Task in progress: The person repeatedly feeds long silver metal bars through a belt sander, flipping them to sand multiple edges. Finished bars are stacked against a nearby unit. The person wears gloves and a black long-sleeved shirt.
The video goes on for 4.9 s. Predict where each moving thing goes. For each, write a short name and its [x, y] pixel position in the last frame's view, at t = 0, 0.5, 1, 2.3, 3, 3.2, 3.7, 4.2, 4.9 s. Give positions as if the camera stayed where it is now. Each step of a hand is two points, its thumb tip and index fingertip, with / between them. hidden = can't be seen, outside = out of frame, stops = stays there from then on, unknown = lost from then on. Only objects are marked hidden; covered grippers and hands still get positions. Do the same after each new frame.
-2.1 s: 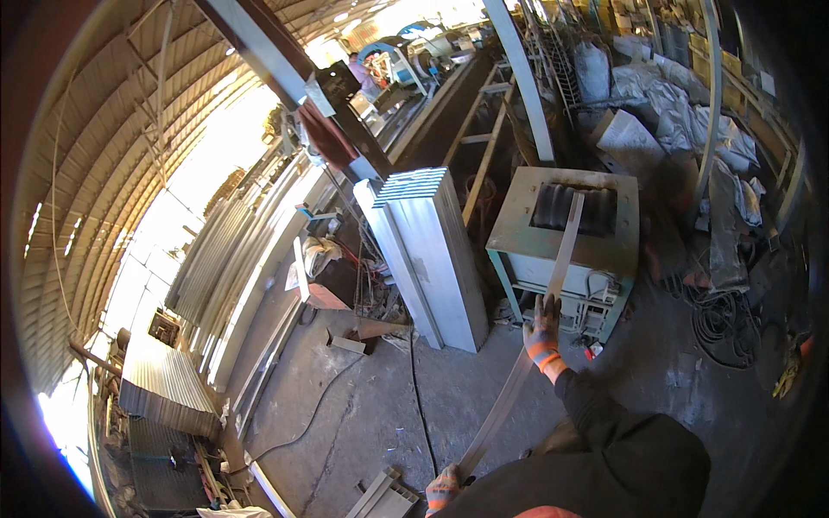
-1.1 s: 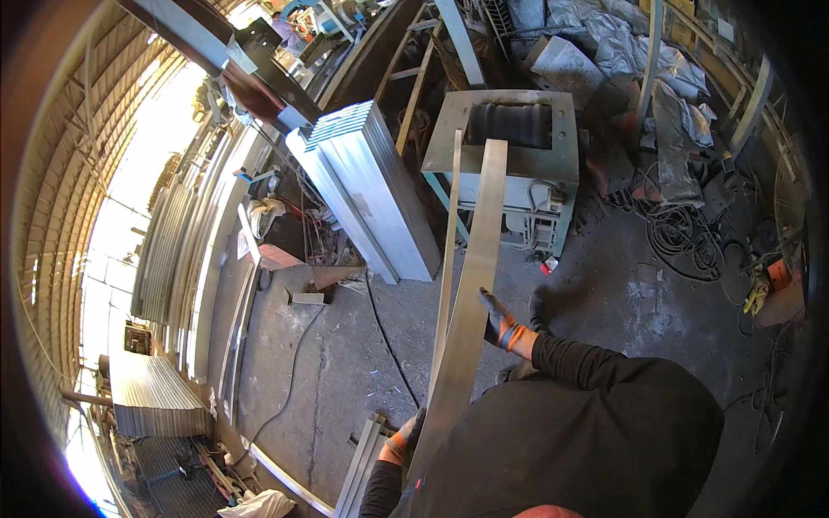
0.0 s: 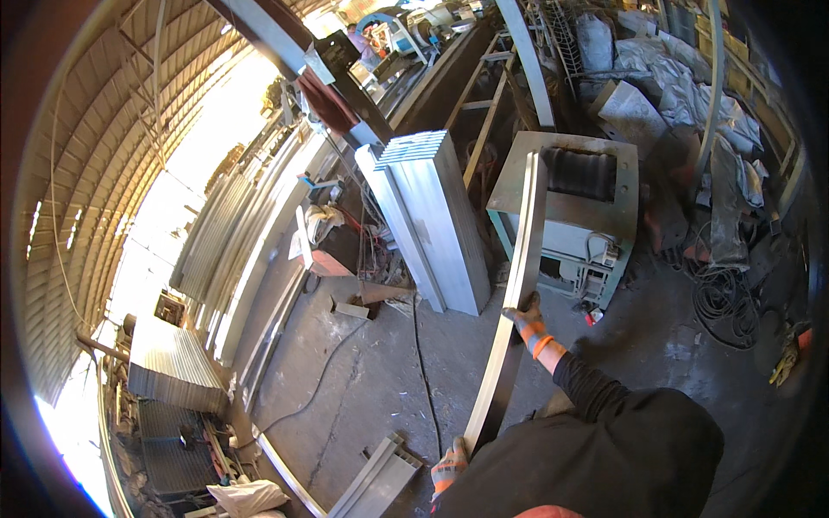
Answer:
pair of long silver metal bars: [517, 304] [563, 248] [577, 179] [544, 291] [575, 208] [578, 183] [564, 219] [534, 292] [382, 324]
left hand: [475, 457]/[457, 447] [509, 379]/[495, 377] [556, 241]/[557, 254] [480, 422]/[469, 423] [536, 305]/[547, 294] [559, 242]/[554, 245] [529, 299]/[524, 310] [465, 403]/[457, 411] [330, 403]/[300, 401]
right hand: [504, 309]/[525, 291] [546, 249]/[561, 215] [565, 150]/[572, 138] [522, 296]/[533, 274] [579, 178]/[576, 160] [572, 152]/[575, 142] [557, 191]/[562, 181] [516, 283]/[525, 266] [424, 317]/[415, 301]

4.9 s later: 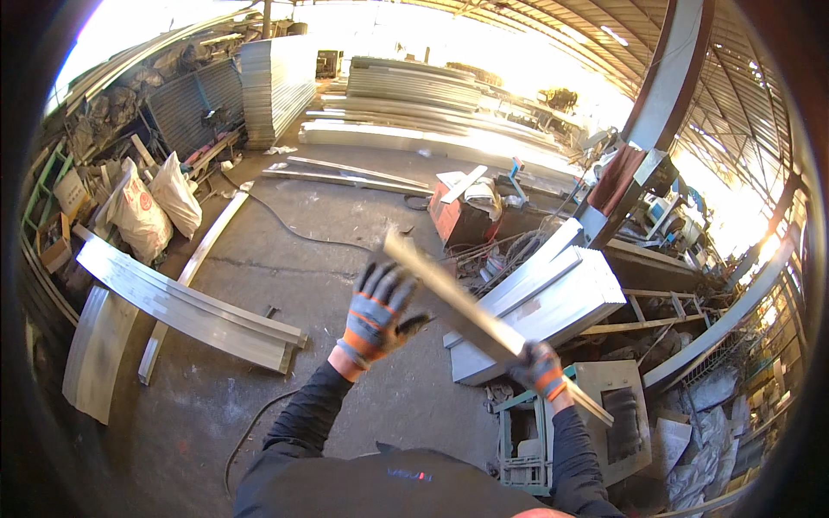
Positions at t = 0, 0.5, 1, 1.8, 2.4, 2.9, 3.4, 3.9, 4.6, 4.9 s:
pair of long silver metal bars: [486, 330] [595, 368] [570, 431] [594, 430] [530, 440] [571, 437] [606, 437] [590, 433] [520, 432] [532, 412]
left hand: [419, 323]/[411, 291] [428, 394]/[425, 370] [481, 428]/[465, 426] [529, 428]/[516, 427] [418, 426]/[403, 425] [476, 438]/[472, 452] [562, 446]/[553, 442] [530, 434]/[520, 432] [400, 414]/[390, 407] [391, 393]/[390, 385]
right hand: [510, 368]/[520, 354] [631, 360]/[621, 345] [601, 416]/[616, 419] [621, 411]/[634, 418] [548, 425]/[572, 430] [591, 425]/[611, 435] [622, 417]/[635, 420] [608, 416]/[622, 419] [534, 435]/[553, 445] [562, 412]/[551, 406]

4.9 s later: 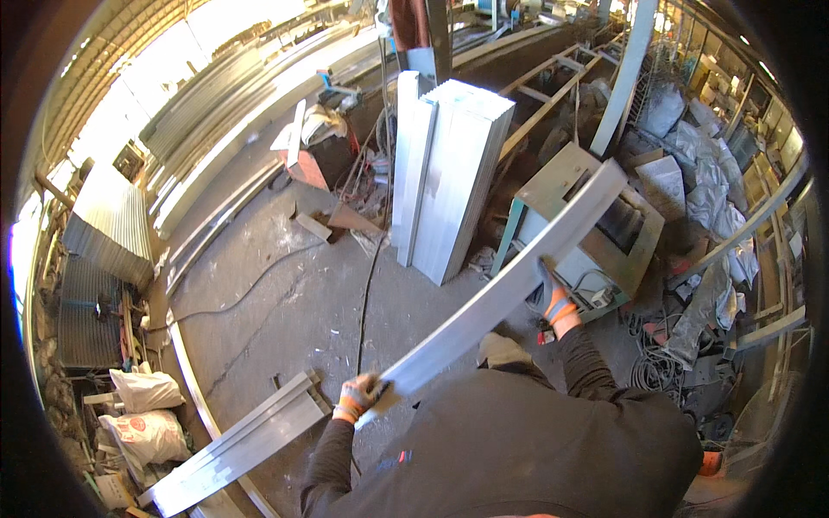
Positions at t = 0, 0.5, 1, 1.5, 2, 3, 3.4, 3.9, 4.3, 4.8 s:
pair of long silver metal bars: [512, 287] [470, 181] [451, 176] [439, 191] [424, 165] [424, 176] stops
pair of long silver metal bars: [405, 162] [405, 162] [405, 162] [405, 162] [405, 162] [414, 152] [396, 155] [356, 192] [342, 173] [494, 222]
left hand: [385, 383]/[379, 376] [393, 311]/[377, 304] [358, 290]/[348, 290] [340, 209]/[335, 212] [422, 129]/[428, 128] [409, 88]/[417, 78] [394, 97]/[392, 87] [342, 122]/[336, 111] [343, 92]/[321, 58] [343, 310]/[343, 303]
right hand: [540, 262]/[526, 262] [450, 192]/[460, 189] [428, 187]/[438, 184] [432, 200]/[450, 202] [437, 154]/[443, 160] [439, 238]/[451, 248] [432, 233]/[446, 239] [380, 183]/[386, 164] [350, 173]/[348, 164] [514, 161]/[511, 152]

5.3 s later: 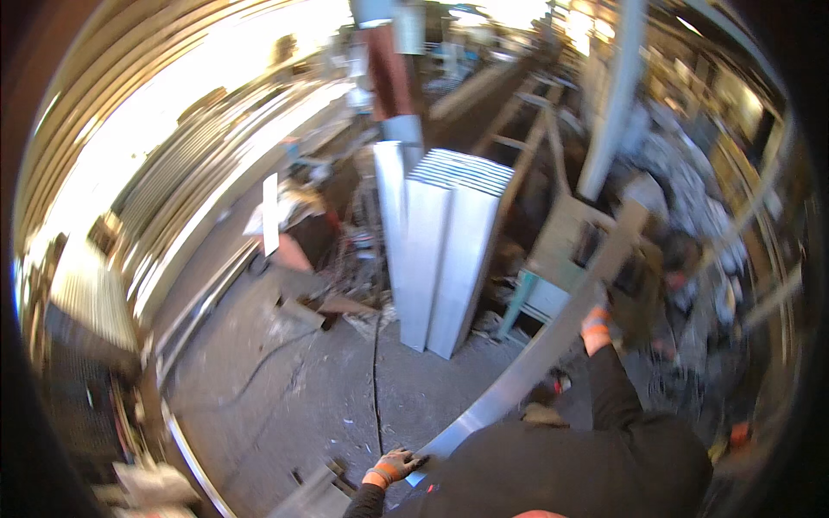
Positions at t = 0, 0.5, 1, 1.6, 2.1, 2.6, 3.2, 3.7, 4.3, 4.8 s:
pair of long silver metal bars: [557, 339] [597, 306] [624, 254] [615, 296] [580, 375] [593, 339] [623, 268] [599, 335] [572, 384] [620, 275]
left hand: [423, 457]/[416, 453] [513, 393]/[509, 407] [598, 302]/[604, 318] [569, 373]/[579, 391] [493, 473]/[501, 491] [515, 448]/[508, 454] [600, 328]/[587, 336] [547, 435]/[533, 435] [498, 512]/[484, 505] [598, 367]/[582, 360]
right hand: [602, 287]/[592, 279] [607, 277]/[631, 262] [621, 224]/[629, 211] [613, 263]/[622, 247] [590, 346]/[604, 327] [608, 315]/[612, 294] [615, 237]/[620, 229] [594, 310]/[602, 294] [569, 387]/[576, 367] [614, 246]/[623, 235]

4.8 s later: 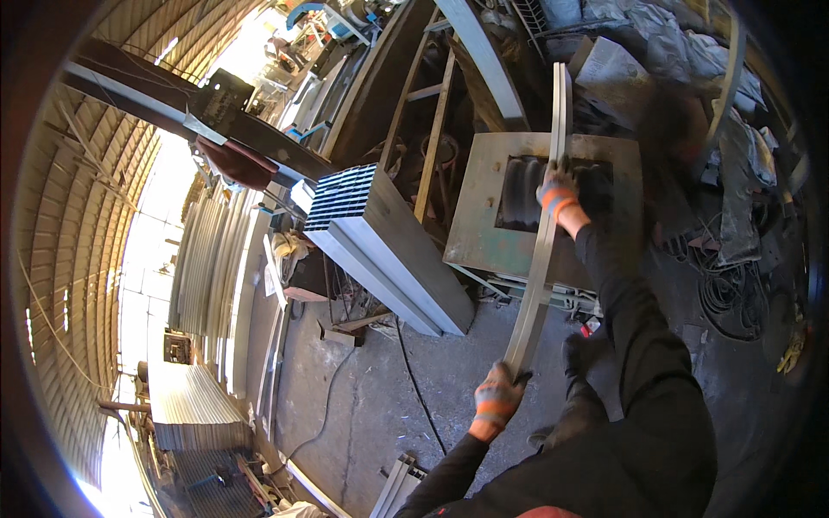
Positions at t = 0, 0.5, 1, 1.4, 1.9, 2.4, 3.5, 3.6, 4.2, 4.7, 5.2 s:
pair of long silver metal bars: [547, 233] [554, 235] [526, 356] [522, 387] [548, 254] [558, 243] [477, 451] [455, 457] [384, 404] [546, 334] [567, 234]
left hand: [529, 377]/[505, 371] [529, 381]/[509, 375] [474, 491]/[460, 483] [453, 510]/[447, 497] [512, 374]/[498, 379] [527, 356]/[518, 364] outside outside [428, 508]/[396, 499] [480, 453]/[483, 456] [534, 323]/[556, 343]
right hand: [543, 183]/[553, 159] [551, 190]/[551, 170] [519, 338]/[523, 315] [510, 389]/[510, 369] [546, 210]/[546, 188] [544, 198]/[551, 175] [476, 467]/[452, 448] [455, 469]/[438, 452] [374, 451]/[373, 421] [547, 290]/[575, 260] [562, 150]/[565, 130]

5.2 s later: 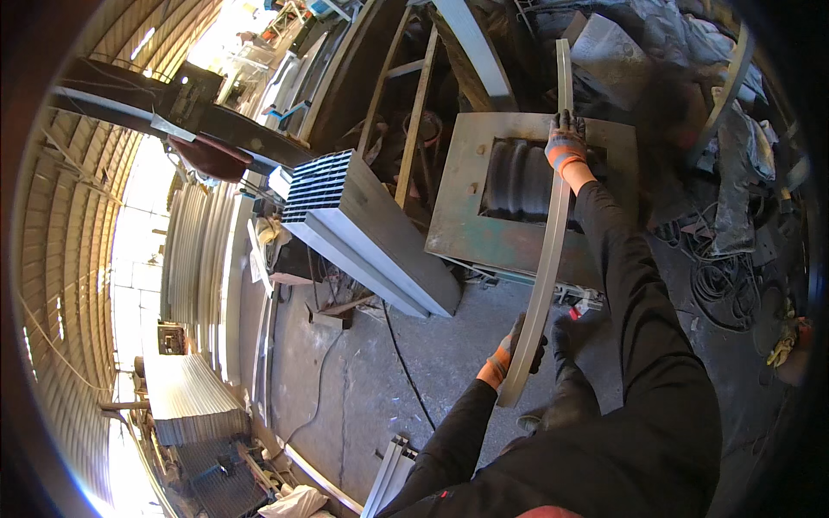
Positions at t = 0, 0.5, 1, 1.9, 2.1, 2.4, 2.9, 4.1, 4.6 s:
pair of long silver metal bars: [556, 227] [529, 309] [496, 393] [547, 244] [538, 266] [517, 343] [497, 391] [532, 273] [488, 379]
left hand: [519, 319]/[542, 339] [487, 407]/[499, 427] [447, 486]/[457, 488] [527, 336]/[514, 338] [510, 364]/[499, 365] [478, 436]/[473, 430] [452, 492]/[450, 474] [496, 413]/[478, 401] [454, 501]/[440, 489]
right hand: [551, 135]/[555, 113] [537, 232]/[543, 203] [486, 384]/[493, 362] [532, 158]/[545, 136] [529, 185]/[540, 161] [511, 281]/[526, 252] [485, 365]/[496, 336] [534, 216]/[539, 189] [477, 373]/[479, 347]

